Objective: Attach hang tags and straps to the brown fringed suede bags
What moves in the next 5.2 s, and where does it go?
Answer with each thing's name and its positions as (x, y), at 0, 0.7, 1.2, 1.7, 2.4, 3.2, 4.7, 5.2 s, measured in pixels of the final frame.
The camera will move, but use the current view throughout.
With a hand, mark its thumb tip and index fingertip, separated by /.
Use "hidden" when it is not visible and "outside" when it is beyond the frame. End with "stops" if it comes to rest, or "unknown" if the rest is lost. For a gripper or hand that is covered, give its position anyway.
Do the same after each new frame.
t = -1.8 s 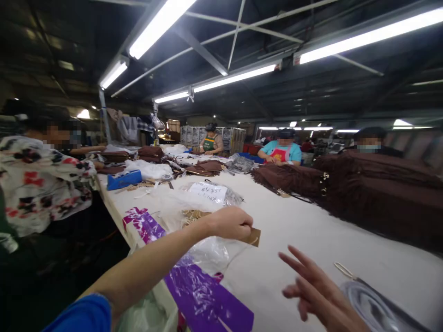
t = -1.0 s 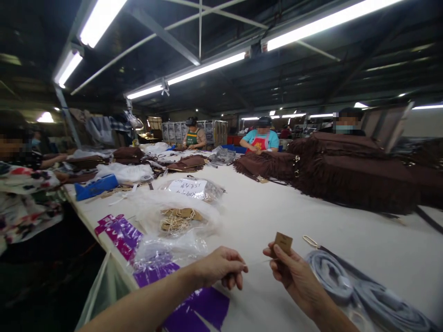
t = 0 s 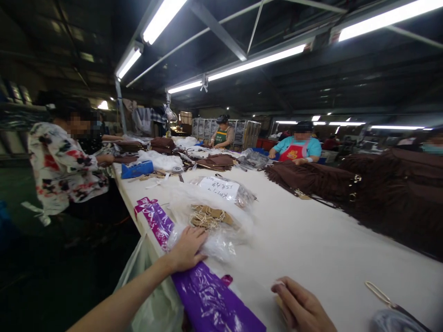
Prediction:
brown cardboard hang tag with string: hidden (271, 275) hidden hidden outside outside hidden hidden
brown fringed suede bag: hidden hidden (287, 216) (287, 216) (287, 216) (287, 216) (410, 193) (352, 193)
left hand: (205, 256)/(211, 234) (204, 253)/(216, 240) (204, 250)/(216, 238) (218, 258)/(228, 242) (218, 251)/(228, 234) (311, 302)/(317, 324) (325, 177)/(328, 176) (339, 172)/(354, 182)

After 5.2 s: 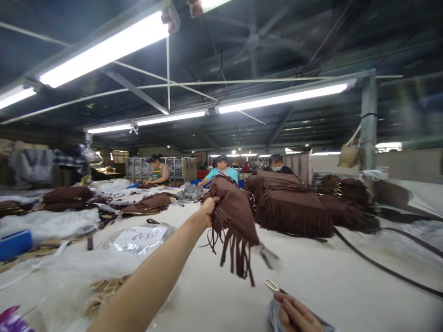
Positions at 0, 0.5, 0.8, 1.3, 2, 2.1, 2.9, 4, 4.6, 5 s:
brown fringed suede bag: (234, 214) (282, 245) (278, 278) (280, 299) (270, 292) (267, 292) (265, 297) (251, 294) (254, 296) (264, 299)
left hand: (223, 200)/(232, 206) (252, 225)/(256, 228) (251, 230)/(257, 230) outside/(241, 319) (223, 313)/(226, 309) (226, 318)/(226, 309) (218, 294)/(219, 300) (215, 309)/(219, 316) (209, 300)/(211, 303) (216, 325)/(210, 317)

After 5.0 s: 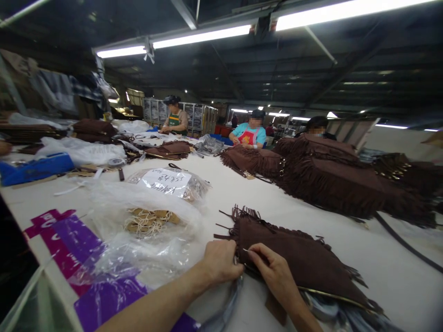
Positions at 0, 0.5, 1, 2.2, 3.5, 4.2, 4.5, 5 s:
brown cardboard hang tag with string: (276, 308) (273, 309) (272, 313) (265, 310) (267, 314) (268, 307) (268, 310) (266, 306)
left hand: (241, 265)/(233, 256) (228, 255)/(235, 252) (227, 256)/(232, 250) (222, 251)/(227, 251) (220, 255)/(230, 253) (219, 231)/(222, 236) (217, 252)/(225, 255) (223, 249)/(232, 247)
right hand: (249, 251)/(248, 258) (247, 255)/(245, 261) (244, 252)/(241, 257) (238, 249)/(237, 254) (236, 262)/(238, 265) (238, 256)/(237, 248) (237, 256)/(237, 255) (242, 253)/(241, 260)

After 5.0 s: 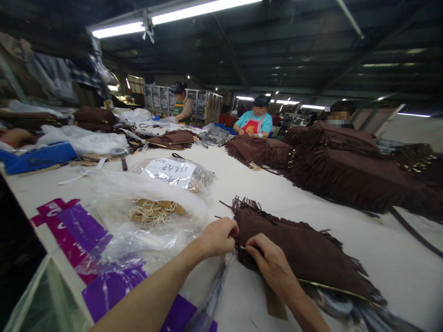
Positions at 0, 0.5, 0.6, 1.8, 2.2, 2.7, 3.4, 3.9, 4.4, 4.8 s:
brown cardboard hang tag with string: (275, 301) (272, 297) (273, 298) (276, 297) (276, 297) (274, 301) (274, 307) (273, 307) (272, 299) (251, 278)
left hand: (230, 242)/(238, 240) (241, 240)/(240, 246) (239, 239)/(239, 242) (235, 252)/(241, 244) (237, 252)/(238, 239) (238, 256)/(233, 239) (238, 264)/(239, 251) (223, 248)/(230, 252) (230, 231)/(233, 235) (240, 233)/(244, 236)
right hand: (249, 246)/(248, 254) (250, 241)/(247, 246) (249, 241)/(246, 243) (253, 244)/(253, 251) (253, 245)/(251, 252) (248, 247)/(246, 252) (241, 251)/(243, 257) (239, 255)/(243, 261) (246, 244)/(243, 245) (242, 238)/(239, 242)

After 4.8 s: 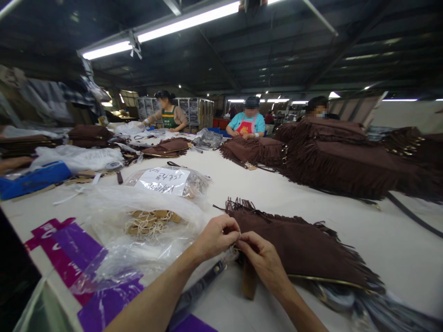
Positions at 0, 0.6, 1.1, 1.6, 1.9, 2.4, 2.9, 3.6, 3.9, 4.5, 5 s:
brown cardboard hang tag with string: (249, 280) (247, 275) (248, 278) (248, 278) (247, 273) (237, 270) (244, 242) (223, 215) (213, 229) (207, 242) (201, 255)
left hand: (235, 235)/(239, 238) (233, 242)/(238, 248) (234, 240)/(236, 243) (233, 240)/(234, 243) (234, 243)/(236, 241) (229, 232)/(233, 234) (234, 236)/(233, 235) (217, 217)/(223, 216) (215, 212)/(224, 210) (248, 258)/(258, 254) outside
right hand: (237, 240)/(235, 245) (240, 236)/(240, 243) (236, 242)/(238, 239) (239, 240)/(241, 237) (239, 243)/(242, 241) (250, 272)/(235, 262) (250, 243)/(250, 254) (251, 239)/(252, 248) (248, 247)/(250, 255) (274, 306)/(273, 316) outside

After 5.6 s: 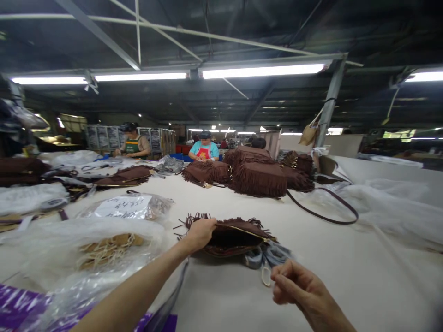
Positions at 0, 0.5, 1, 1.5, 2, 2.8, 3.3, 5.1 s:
brown fringed suede bag: (227, 237) (226, 247) (223, 245) (221, 245) (222, 246) (222, 247) (224, 245) hidden
left hand: (215, 228)/(215, 233) (208, 235)/(209, 241) (207, 235)/(208, 238) (206, 237)/(207, 239) (206, 237)/(206, 238) (206, 237)/(207, 239) (204, 244)/(212, 246) unknown
right hand: (274, 272)/(282, 282) (218, 254)/(215, 261) (211, 252)/(209, 259) (212, 254)/(208, 258) (211, 256)/(208, 260) (205, 258)/(205, 257) (206, 256)/(209, 261) unknown

